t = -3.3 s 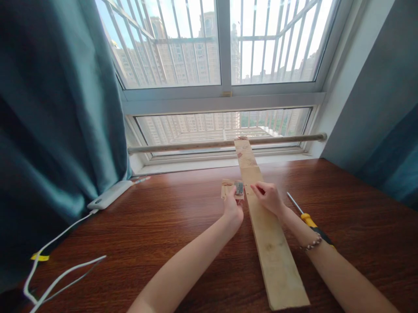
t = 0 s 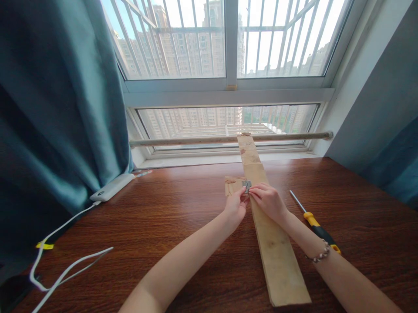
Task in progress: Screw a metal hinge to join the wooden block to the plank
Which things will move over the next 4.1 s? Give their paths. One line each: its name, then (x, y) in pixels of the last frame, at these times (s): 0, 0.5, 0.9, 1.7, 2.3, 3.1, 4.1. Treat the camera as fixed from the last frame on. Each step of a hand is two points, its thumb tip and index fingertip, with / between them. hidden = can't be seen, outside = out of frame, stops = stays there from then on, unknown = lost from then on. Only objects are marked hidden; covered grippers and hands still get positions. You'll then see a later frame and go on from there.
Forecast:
small metal screw: hidden hidden hidden (282, 205) (282, 197) (252, 183) (250, 182)
right hand: (251, 192)/(249, 195) (252, 192)/(249, 195) (257, 189)/(253, 189) (287, 208)/(285, 206) (285, 196)/(285, 196) (255, 182)/(254, 183) (252, 182)/(247, 184)

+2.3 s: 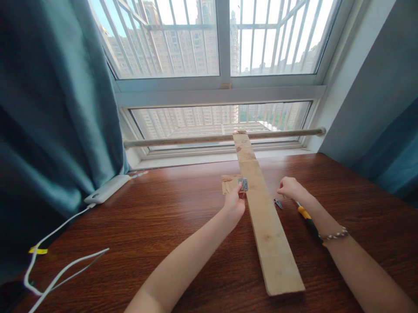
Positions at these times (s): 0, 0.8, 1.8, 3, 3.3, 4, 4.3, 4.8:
small metal screw: (278, 192) (248, 180) stops
right hand: (280, 191)/(280, 192) (251, 179)/(250, 180) (247, 179)/(243, 181) (249, 178)/(244, 180) (249, 179)/(245, 181) (246, 178)/(243, 177) (265, 171)/(263, 164) (307, 220)/(305, 208)

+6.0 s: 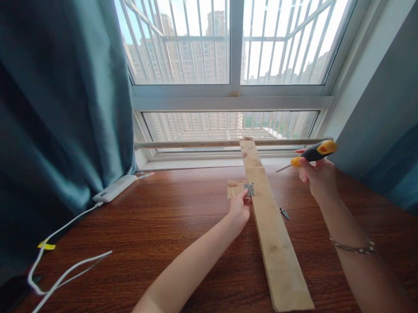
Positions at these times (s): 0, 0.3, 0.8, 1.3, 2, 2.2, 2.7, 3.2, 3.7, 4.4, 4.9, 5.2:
yellow and black screwdriver: (308, 156) (297, 164) (291, 166) (289, 167) (283, 169) (284, 168) (283, 171) (283, 170) (289, 188) (292, 198) stops
right hand: (299, 157)/(296, 155) (287, 163)/(292, 166) (282, 164)/(286, 167) (280, 166)/(283, 160) (273, 170)/(281, 169) (274, 171)/(278, 165) (272, 171)/(281, 174) (274, 175)/(277, 167) unknown

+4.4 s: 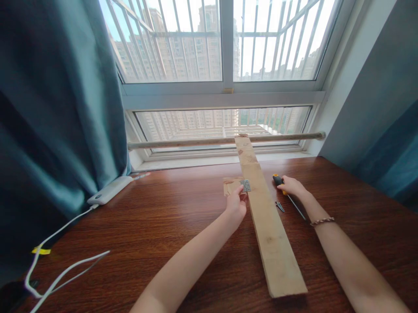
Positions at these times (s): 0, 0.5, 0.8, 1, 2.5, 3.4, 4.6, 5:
small metal screw: hidden hidden hidden (275, 199) (274, 196) (245, 180) stops
right hand: (279, 187)/(281, 182) (277, 188)/(282, 184) (278, 185)/(286, 183) (275, 196)/(277, 195) (274, 195)/(275, 192) (246, 179)/(246, 180) (246, 181)/(245, 183) (244, 181)/(244, 180)

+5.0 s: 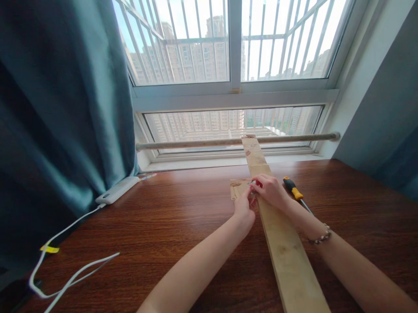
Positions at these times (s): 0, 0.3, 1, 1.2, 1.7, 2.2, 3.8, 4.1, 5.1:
yellow and black screwdriver: (297, 194) (297, 194) (300, 169) (299, 158) (288, 160) (288, 163) (283, 164) (280, 165) (296, 162)
right hand: (253, 183)/(252, 182) (287, 178)/(294, 181) (296, 168)/(301, 171) (293, 155)/(295, 158) (282, 158)/(284, 161) (276, 165)/(278, 164) (272, 166)/(278, 169) (270, 167)/(278, 167) (284, 159)/(287, 163)

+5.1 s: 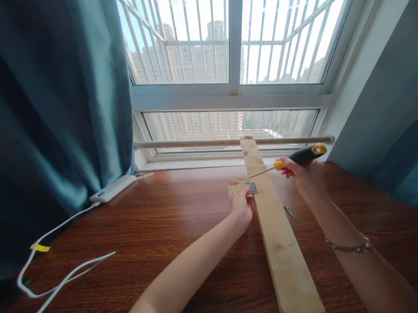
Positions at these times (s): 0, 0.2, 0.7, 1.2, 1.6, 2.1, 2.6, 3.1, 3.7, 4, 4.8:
yellow and black screwdriver: (291, 161) (315, 151) (307, 200) stops
small metal screw: hidden hidden hidden hidden hidden hidden (286, 207) (286, 207) (277, 183) (257, 185) (266, 183)
right hand: (281, 158)/(283, 162) (311, 144)/(316, 149) (296, 191)/(299, 185) (297, 195)/(297, 186) (297, 195)/(297, 187) (297, 195)/(300, 190) (288, 204)/(288, 206) (290, 207)/(290, 209) (279, 184)/(277, 185) (259, 186)/(257, 186) (268, 182)/(270, 185)

